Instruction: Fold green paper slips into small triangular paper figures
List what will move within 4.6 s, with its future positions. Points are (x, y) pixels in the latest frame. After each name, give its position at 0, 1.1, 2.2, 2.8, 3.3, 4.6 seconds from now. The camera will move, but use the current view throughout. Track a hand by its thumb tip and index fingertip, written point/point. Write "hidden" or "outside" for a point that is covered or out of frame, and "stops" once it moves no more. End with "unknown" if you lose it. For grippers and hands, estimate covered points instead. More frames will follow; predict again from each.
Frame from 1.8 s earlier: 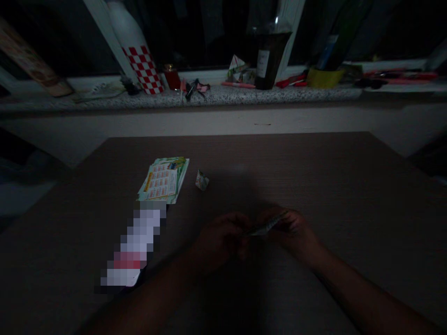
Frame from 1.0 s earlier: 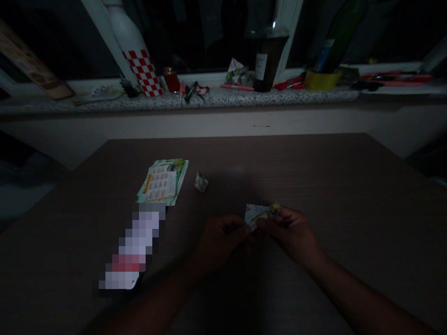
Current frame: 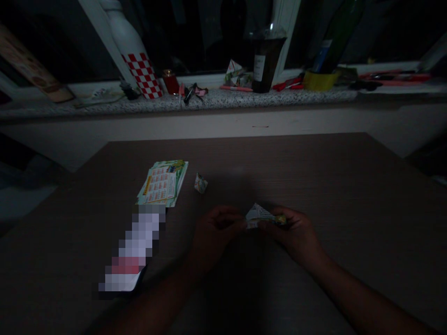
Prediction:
folded green and white paper slip: (261, 217) (271, 219) (267, 220) (267, 223) (266, 226) (256, 223)
left hand: (247, 224)/(238, 213) (251, 227)/(252, 230) (250, 233)/(247, 236) (249, 238)/(247, 240) (245, 239)/(246, 243) (251, 228)/(248, 233)
right hand: (259, 225)/(265, 223) (257, 229)/(260, 232) (249, 241)/(252, 241) (248, 242)/(255, 249) (250, 244)/(254, 248) (251, 235)/(256, 246)

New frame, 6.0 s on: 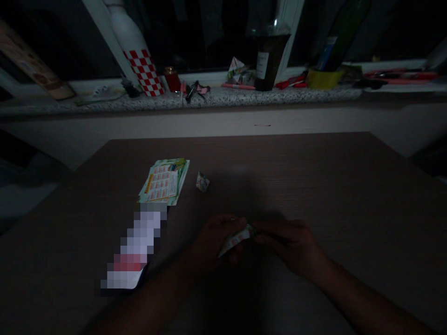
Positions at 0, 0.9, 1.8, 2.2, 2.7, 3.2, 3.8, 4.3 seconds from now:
folded green and white paper slip: (237, 238) (242, 221) (251, 234) (246, 227) (247, 224) (245, 232) (244, 243) (245, 238)
left hand: (248, 219)/(247, 235) (248, 226)/(247, 228) (251, 238)/(259, 230) (252, 228)/(252, 239) (251, 227)/(255, 232) (255, 233)/(256, 237) (258, 251)/(258, 255) (258, 242)/(258, 246)
right hand: (255, 241)/(247, 229) (258, 230)/(256, 243) (266, 227)/(260, 227) (259, 225)/(258, 233) (259, 229)/(257, 228) (258, 238)/(256, 229) (262, 256)/(263, 259) (266, 248)/(263, 249)

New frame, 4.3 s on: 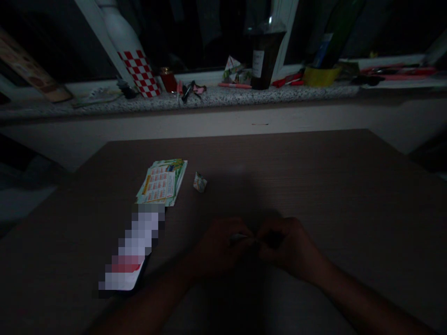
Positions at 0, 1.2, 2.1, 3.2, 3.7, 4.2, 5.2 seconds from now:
folded green and white paper slip: (242, 238) (244, 206) (244, 206) (242, 209) (243, 208) (245, 210) (243, 220)
left hand: (254, 241)/(254, 246) (229, 216)/(229, 211) (230, 215)/(229, 209) (237, 219)/(233, 211) (243, 224)/(238, 223) (244, 229)/(237, 216) (244, 227)/(239, 208)
right hand: (262, 248)/(259, 249) (267, 218)/(260, 213) (264, 219)/(260, 216) (260, 220)/(255, 217) (256, 224)/(250, 219) (253, 230)/(248, 225) (258, 230)/(251, 226)

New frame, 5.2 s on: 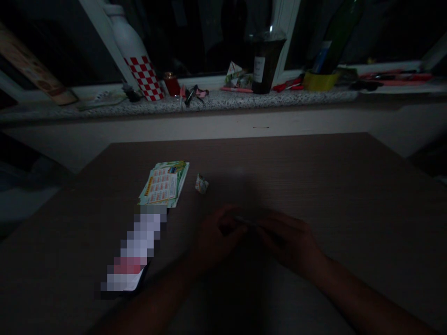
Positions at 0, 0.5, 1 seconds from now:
folded green and white paper slip: (245, 221) (247, 232) (249, 233)
left hand: (246, 228)/(241, 210) (255, 233)/(256, 244) (255, 234)/(258, 238)

